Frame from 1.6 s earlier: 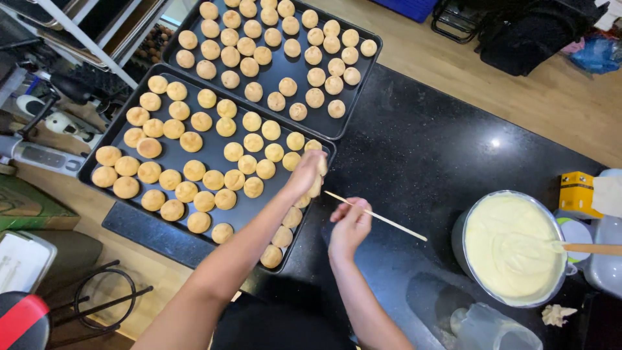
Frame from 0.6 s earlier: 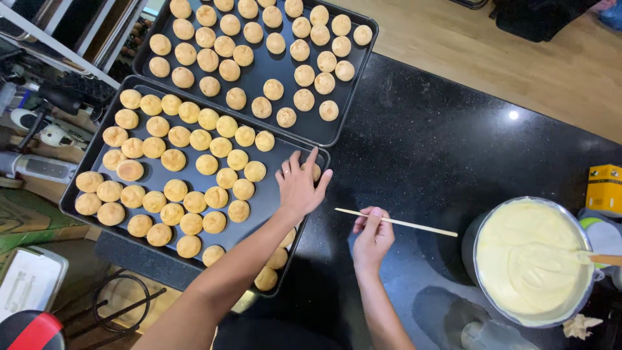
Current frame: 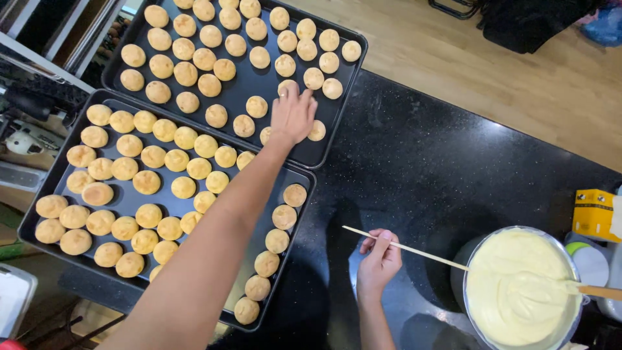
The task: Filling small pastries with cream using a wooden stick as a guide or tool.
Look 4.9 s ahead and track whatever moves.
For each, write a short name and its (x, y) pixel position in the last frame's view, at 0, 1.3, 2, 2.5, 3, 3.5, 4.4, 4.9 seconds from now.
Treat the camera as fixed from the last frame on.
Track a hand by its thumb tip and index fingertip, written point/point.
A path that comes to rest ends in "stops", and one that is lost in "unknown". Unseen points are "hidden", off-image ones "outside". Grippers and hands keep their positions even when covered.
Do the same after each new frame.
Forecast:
wooden stick: (406, 248) (385, 305) outside (311, 284) (323, 298) (373, 272) (384, 213) (390, 211)
round golden pastry: hidden (278, 279) (258, 264) (253, 280) (227, 292) stops
round golden pastry: hidden (274, 320) (260, 295) (258, 308) (236, 309) (217, 310) stops
round golden pastry: hidden (293, 156) (293, 156) (293, 156) (293, 156) (293, 156) (290, 128) (284, 132)
left hand: (314, 105)/(309, 95) (251, 265)/(294, 255) (231, 260)/(261, 251) (227, 280)/(247, 263) (236, 307)/(224, 285) (257, 199)/(247, 181) (297, 137)/(290, 122) (280, 105)/(272, 84)
right hand: (386, 232)/(371, 235) (304, 292)/(294, 294) (303, 332)/(295, 329) (268, 307)/(265, 314) (296, 292)/(285, 298) (347, 259)/(332, 261) (359, 201)/(347, 206) (362, 198)/(350, 203)

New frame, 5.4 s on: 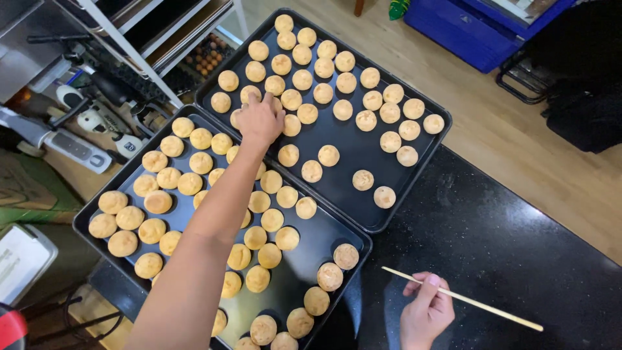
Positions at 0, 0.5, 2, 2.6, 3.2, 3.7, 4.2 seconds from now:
wooden stick: (463, 298) (452, 289) outside outside outside outside outside
round golden pastry: (289, 122) (285, 119) (326, 329) (297, 294) (294, 277) (307, 254) hidden
round golden pastry: hidden hidden outside (301, 325) (298, 298) hidden hidden
left hand: (281, 112)/(268, 99) (293, 114)/(281, 116) (307, 344)/(336, 340) (272, 305)/(302, 310) (276, 287)/(291, 280) (318, 281)/(313, 256) (311, 298)/(301, 263)
right hand: (434, 276)/(417, 276) (422, 270)/(403, 271) outside outside outside (346, 349)/outside (355, 344)/outside

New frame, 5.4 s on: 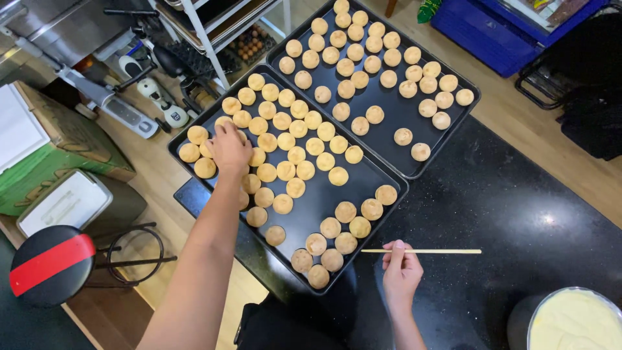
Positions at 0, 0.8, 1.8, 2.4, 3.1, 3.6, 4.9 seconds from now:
wooden stick: (421, 251) (421, 238) (436, 248) (433, 233) (453, 232) (454, 229) (443, 256)
round golden pastry: (338, 176) (338, 176) (338, 176) (346, 175) (380, 203) (375, 206) (387, 168)
left hand: (248, 140)/(234, 128) (271, 144)/(267, 133) (334, 185)/(338, 172) (356, 183)/(347, 168) (371, 186)/(393, 192) (367, 193)/(385, 198) (392, 167)/(383, 157)
right hand: (398, 242)/(385, 248) (398, 229)/(386, 235) (415, 238)/(401, 242) (410, 224)/(397, 229) (404, 209)/(396, 211) (424, 214)/(407, 217) (422, 234)/(407, 234)

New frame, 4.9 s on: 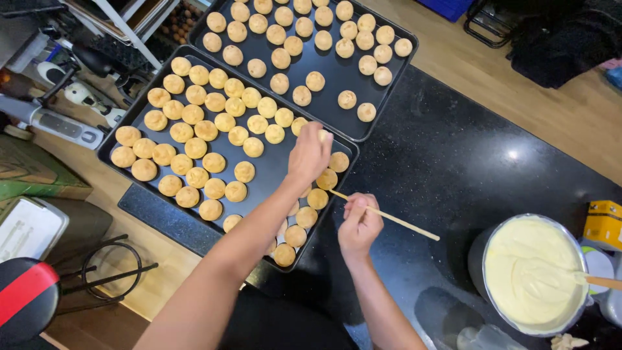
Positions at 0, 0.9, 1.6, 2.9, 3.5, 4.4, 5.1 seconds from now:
wooden stick: (384, 215) (400, 207) (395, 196) (414, 183) (428, 183) (369, 198) (355, 232)
round golden pastry: (383, 53) (383, 53) (383, 53) (378, 44) (351, 80) (313, 210) (297, 196)
round golden pastry: (367, 65) (367, 65) (367, 65) hidden (351, 96) (304, 238) (294, 219)
left hand: (327, 137)/(318, 128) (269, 144)/(264, 127) (291, 118)/(285, 99) (368, 80)/(384, 48) (353, 83)/(353, 75) (311, 195)/(332, 193) (283, 185)/(307, 181)
right hand: (361, 198)/(348, 201) (375, 194)/(362, 199) (374, 189)/(361, 196) (395, 174)/(383, 178) (407, 172)/(391, 176) (331, 197)/(328, 204) (317, 220)/(313, 228)

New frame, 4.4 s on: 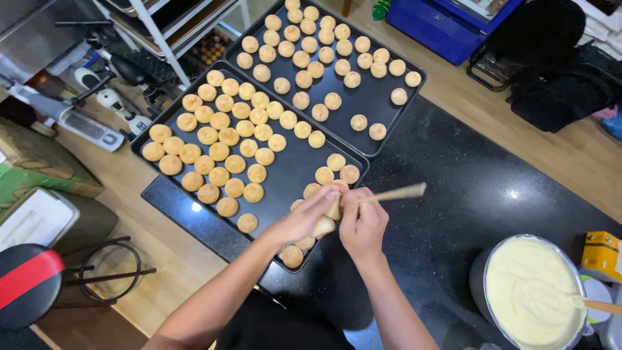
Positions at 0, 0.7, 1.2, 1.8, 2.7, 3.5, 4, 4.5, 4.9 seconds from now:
wooden stick: (384, 196) (369, 226) (372, 229) (365, 197) (341, 214) (373, 203) (413, 169) (416, 179) (442, 149)
round golden pastry: (332, 203) (315, 194) (319, 197) (312, 200) (276, 200) (272, 213) stops
round golden pastry: (323, 227) (312, 214) (316, 216) (316, 221) (281, 217) (269, 224) (260, 229) stops
round golden pastry: hidden hidden hidden (315, 64) (315, 64) (315, 64) (315, 64) (331, 88) (348, 115)
round golden pastry: hidden hidden hidden (301, 73) (301, 73) (301, 73) (313, 93) (327, 116) (341, 137)
left hand: (330, 192)/(348, 193) (301, 184)/(323, 182) (305, 188)/(327, 184) (298, 193)/(312, 188) (269, 193)/(273, 191) (283, 220)/(277, 194) (319, 80)/(314, 55) (329, 74)/(321, 63) (336, 96)/(359, 101)
right hand: (350, 193)/(345, 200) (336, 212)/(330, 221) (338, 213)/(333, 218) (333, 206)/(327, 216) (329, 209)/(315, 215) (356, 198)/(342, 205) (395, 162)/(380, 167) (400, 172)/(386, 177) (410, 134)/(394, 140)

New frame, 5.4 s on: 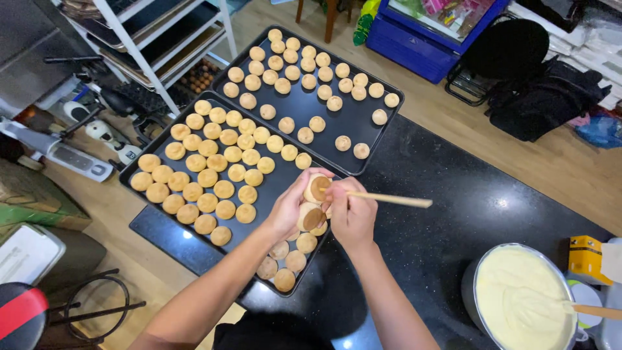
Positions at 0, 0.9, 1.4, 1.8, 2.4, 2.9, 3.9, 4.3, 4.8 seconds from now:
wooden stick: (377, 196) (363, 208) (348, 228) (337, 229) (346, 238) (346, 215) (363, 199) (369, 182) (388, 160)
round golden pastry: (318, 188) (316, 206) (299, 205) (302, 215) (305, 202) (308, 196) (288, 193) stops
round golden pastry: (311, 218) (309, 234) (298, 233) (301, 228) (304, 224) (294, 218) (275, 206) stops
left hand: (305, 171)/(331, 176) (302, 191)/(322, 194) (283, 195)/(308, 193) (288, 206)/(303, 201) (294, 188)/(307, 190) (303, 181)/(310, 187) (296, 156)/(292, 146) (290, 185)/(299, 171) (289, 101)/(285, 87)
right hand: (341, 183)/(332, 191) (329, 205)/(324, 209) (315, 225)/(310, 231) (305, 234)/(303, 239) (320, 225)/(314, 228) (323, 211)/(314, 215) (348, 194)/(337, 201) (353, 179)/(343, 185) (375, 155)/(362, 161)

